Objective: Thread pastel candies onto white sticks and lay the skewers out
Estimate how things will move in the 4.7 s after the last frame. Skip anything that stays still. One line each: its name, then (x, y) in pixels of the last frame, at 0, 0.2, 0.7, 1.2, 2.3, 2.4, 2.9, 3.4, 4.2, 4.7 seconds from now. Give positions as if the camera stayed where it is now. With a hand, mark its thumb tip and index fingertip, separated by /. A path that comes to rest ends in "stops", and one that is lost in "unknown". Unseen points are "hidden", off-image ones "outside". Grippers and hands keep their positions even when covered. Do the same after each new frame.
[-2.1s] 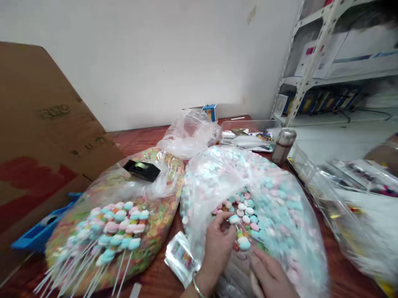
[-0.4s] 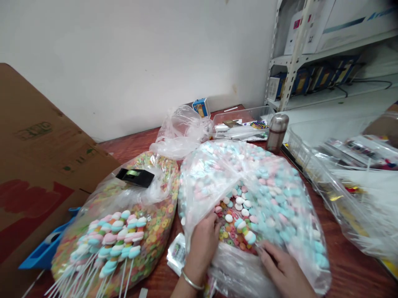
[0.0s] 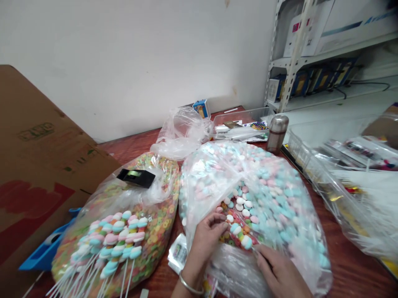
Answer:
pastel candy skewer on white stick: (242, 236) (243, 236) (247, 229) (246, 230) (241, 236) (241, 236) (246, 235) (244, 234) (238, 234) (233, 224)
left hand: (230, 223)/(227, 221) (235, 227)/(233, 226) (217, 219)/(223, 216) (219, 222)/(227, 221) (233, 223)/(231, 225) (232, 221)/(229, 224) (219, 223)/(227, 221) (231, 219)/(230, 223) (226, 211)/(237, 215) unknown
right hand: (256, 254)/(254, 263) (256, 254)/(255, 263) (256, 249)/(250, 248) (256, 252)/(250, 251) (254, 256)/(248, 257) (254, 256)/(248, 259) (260, 255)/(257, 262) (258, 254)/(256, 264) (250, 252)/(239, 239) (240, 232)/(234, 234)

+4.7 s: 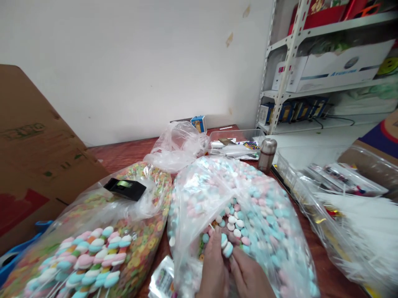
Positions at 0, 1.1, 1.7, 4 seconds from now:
pastel candy skewer on white stick: (226, 246) (235, 222) (236, 223) (237, 252)
right hand: (232, 255)/(226, 258) (234, 236)/(235, 235) (239, 237)/(239, 241) (246, 268)/(240, 288)

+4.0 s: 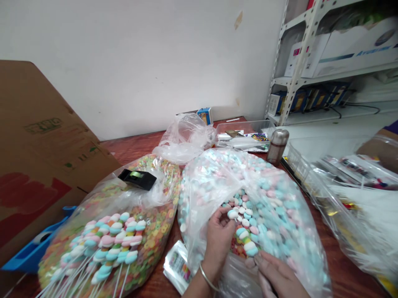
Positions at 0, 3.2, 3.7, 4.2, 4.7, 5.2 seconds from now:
pastel candy skewer on white stick: (245, 238) (227, 238) (104, 236) (90, 242) hidden hidden
left hand: (236, 221)/(234, 211) (226, 227)/(226, 218) (117, 217)/(117, 210) (106, 224)/(102, 214) (250, 276)/(252, 275) (250, 287)/(247, 283)
right hand: (254, 253)/(248, 270) (213, 250)/(205, 243) unknown

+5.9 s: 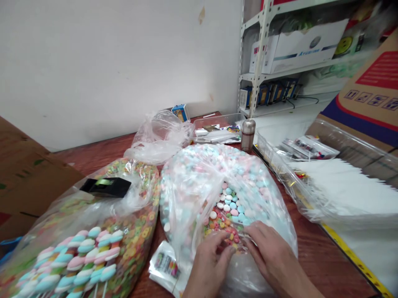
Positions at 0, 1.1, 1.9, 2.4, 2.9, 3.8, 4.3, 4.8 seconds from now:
pastel candy skewer on white stick: hidden hidden hidden hidden hidden (240, 215) (228, 219) (230, 221)
left hand: (233, 248)/(235, 237) (224, 231)/(230, 227) (226, 200)/(232, 201) (225, 199)/(230, 200) (228, 201)/(230, 195) (241, 218)/(234, 208) (220, 207)/(215, 200) (224, 210)/(221, 204)
right hand: (246, 240)/(243, 239) (238, 242)/(233, 242) (249, 217)/(244, 224) (249, 218)/(246, 228) (255, 215)/(247, 216) (240, 215)/(235, 213) (245, 246)/(231, 239) (243, 243)/(232, 242)

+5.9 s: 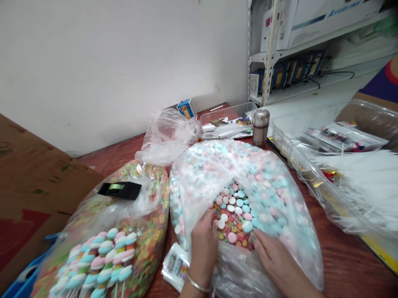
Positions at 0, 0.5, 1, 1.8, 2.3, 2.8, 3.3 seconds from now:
pastel candy skewer on white stick: (248, 228) (245, 231) (242, 234) (244, 234) (243, 237) (251, 210) (240, 199)
left hand: (215, 220)/(220, 208) (219, 206)/(222, 206) (239, 225)/(239, 228) (217, 211)/(220, 213) (240, 229)/(233, 219) (230, 212)/(235, 210) (229, 214)/(230, 213)
right hand: (254, 239)/(253, 249) (252, 243)/(252, 254) (251, 247)/(246, 253) (252, 248)/(246, 251) (251, 251)/(239, 246) (253, 222)/(252, 227) (243, 207)/(243, 212)

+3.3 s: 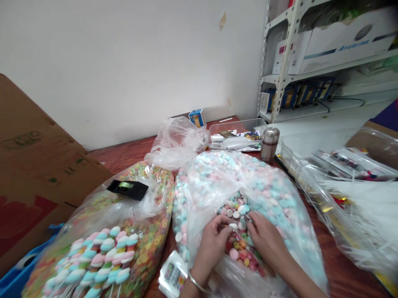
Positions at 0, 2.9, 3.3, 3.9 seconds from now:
pastel candy skewer on white stick: (245, 213) (250, 244) (250, 246) (252, 236)
left hand: (234, 226)/(235, 226) (242, 234)/(243, 224) (243, 244)/(248, 233) (221, 224)/(228, 214)
right hand: (248, 221)/(247, 227) (258, 260)/(249, 269) (255, 260)/(248, 268) (260, 249)/(262, 266)

